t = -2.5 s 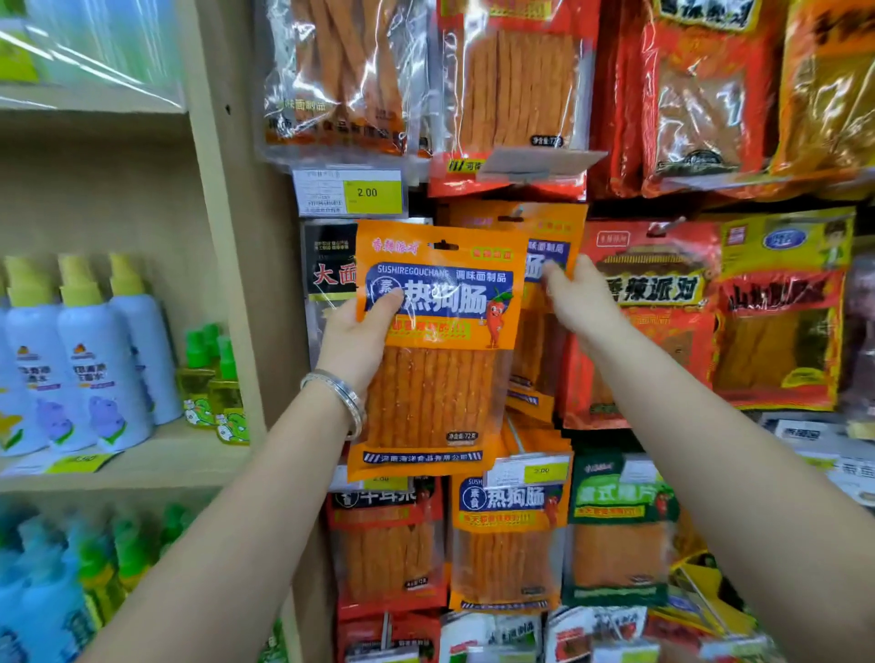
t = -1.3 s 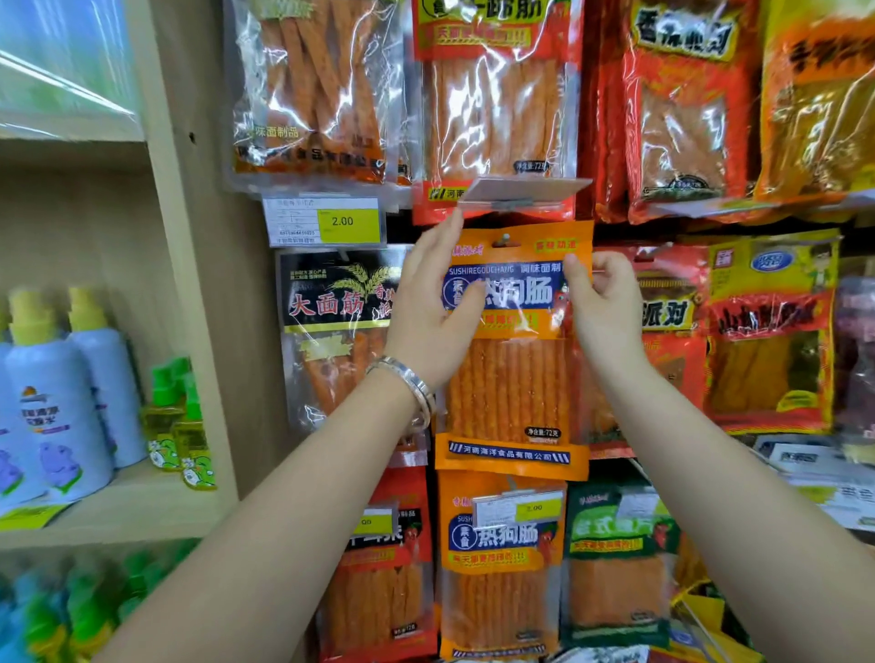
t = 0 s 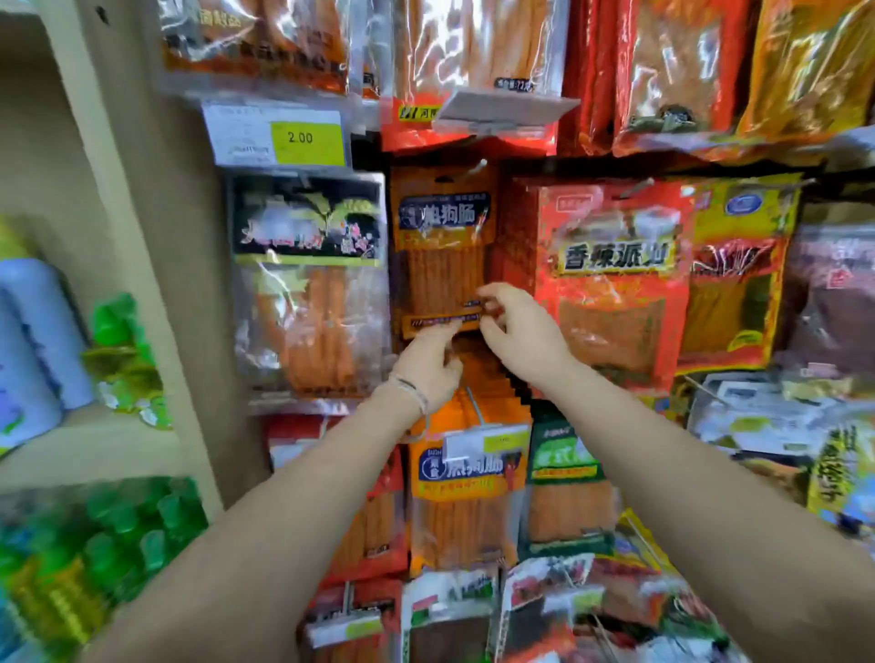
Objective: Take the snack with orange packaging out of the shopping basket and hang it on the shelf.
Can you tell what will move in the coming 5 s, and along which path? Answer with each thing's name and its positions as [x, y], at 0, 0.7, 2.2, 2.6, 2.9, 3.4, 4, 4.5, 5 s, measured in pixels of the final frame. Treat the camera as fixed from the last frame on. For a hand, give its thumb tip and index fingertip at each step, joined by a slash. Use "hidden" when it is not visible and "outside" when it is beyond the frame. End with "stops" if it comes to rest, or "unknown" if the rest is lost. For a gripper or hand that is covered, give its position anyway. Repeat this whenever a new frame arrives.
orange snack packet: [443, 253] hidden hidden hidden hidden hidden hidden [370, 349] [370, 349]
orange snack packet: hidden outside outside outside outside outside outside outside [304, 492]
orange snack packet: hidden outside outside outside outside outside outside outside [508, 424]
left hand: [452, 360]/[453, 322] outside outside outside outside outside outside outside [232, 407]/[246, 423]
right hand: [487, 318]/[478, 290] outside outside outside outside outside outside [370, 655]/outside [568, 349]/[549, 355]

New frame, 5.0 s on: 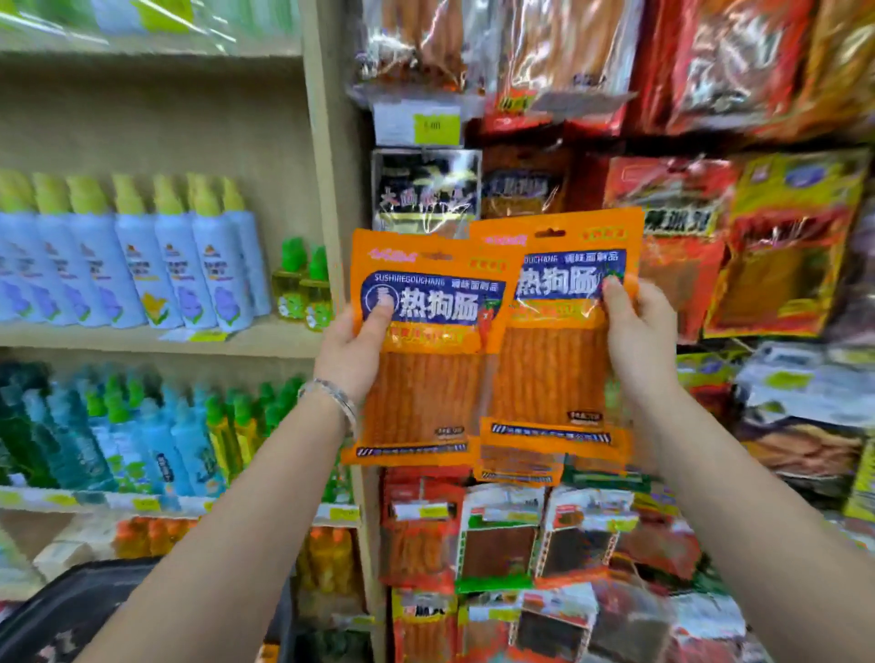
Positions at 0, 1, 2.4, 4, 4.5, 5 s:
orange snack packet: [427, 349] [491, 257] [549, 219] hidden hidden hidden
orange snack packet: [561, 335] [577, 218] hidden hidden hidden hidden
left hand: [387, 294]/[395, 305] [459, 213]/[461, 225] [522, 291]/[521, 238] outside outside outside
right hand: [609, 277]/[595, 284] [587, 193]/[597, 201] [566, 250]/[570, 212] outside outside outside

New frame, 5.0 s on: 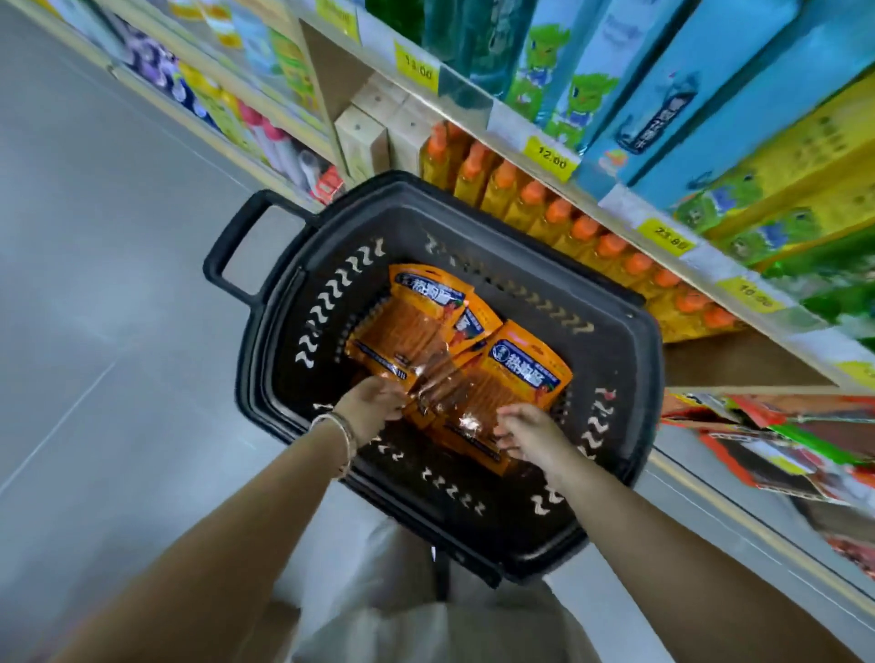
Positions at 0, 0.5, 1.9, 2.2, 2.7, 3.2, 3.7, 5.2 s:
orange snack packet: [407, 321] [407, 325] [381, 349] [383, 332] [602, 420] outside hidden hidden
orange snack packet: [465, 332] [465, 332] [453, 333] [538, 380] [865, 546] outside hidden hidden
left hand: [386, 406]/[394, 395] [374, 352]/[381, 352] [376, 366]/[369, 351] [385, 346]/[382, 342] [634, 457]/[580, 424] outside unknown
right hand: [500, 415]/[494, 413] [422, 329]/[435, 335] [462, 368]/[474, 363] [538, 399]/[532, 404] outside unknown

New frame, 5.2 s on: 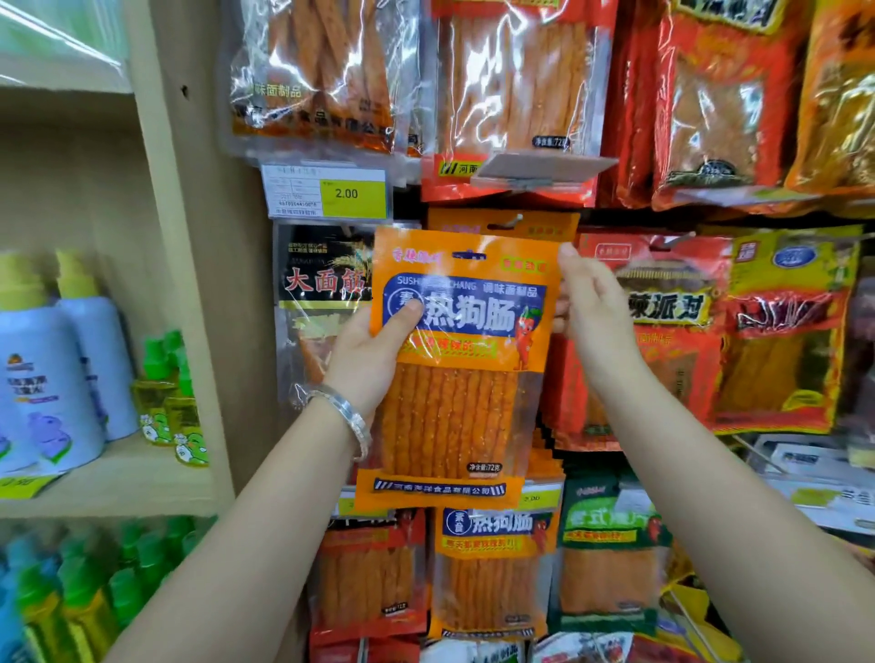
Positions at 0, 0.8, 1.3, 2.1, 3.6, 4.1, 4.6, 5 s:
orange snack packet: [454, 369] [511, 335] [510, 309] [474, 297] hidden hidden hidden hidden
left hand: [423, 296]/[428, 301] [495, 268]/[464, 177] [480, 386]/[471, 314] [483, 376]/[473, 331] outside outside outside outside
right hand: [555, 250]/[549, 281] [556, 219]/[564, 230] [530, 334]/[521, 298] [506, 328]/[502, 303] outside outside outside outside

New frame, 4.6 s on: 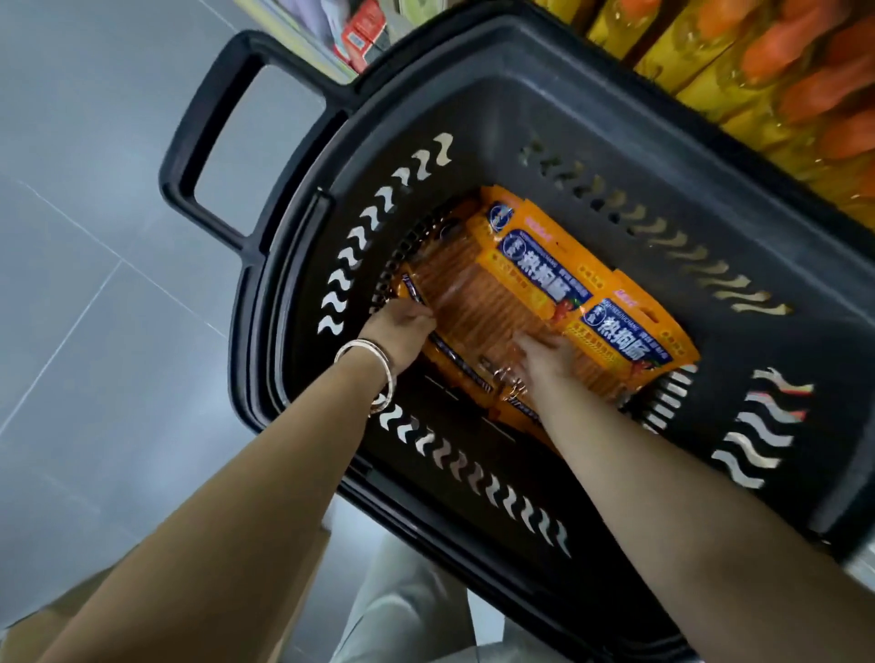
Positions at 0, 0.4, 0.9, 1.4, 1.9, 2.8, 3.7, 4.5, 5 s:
orange snack packet: [499, 301] [467, 326] [422, 307] [428, 302] outside hidden hidden hidden hidden
orange snack packet: hidden [553, 241] [509, 280] [618, 396] outside hidden hidden hidden hidden
left hand: [430, 317]/[437, 318] [455, 320]/[438, 305] [414, 306]/[400, 302] [431, 325]/[418, 294] outside/[843, 534] unknown
right hand: [513, 328]/[529, 336] [510, 345]/[499, 344] [506, 273]/[532, 303] [621, 403]/[642, 390] outside unknown

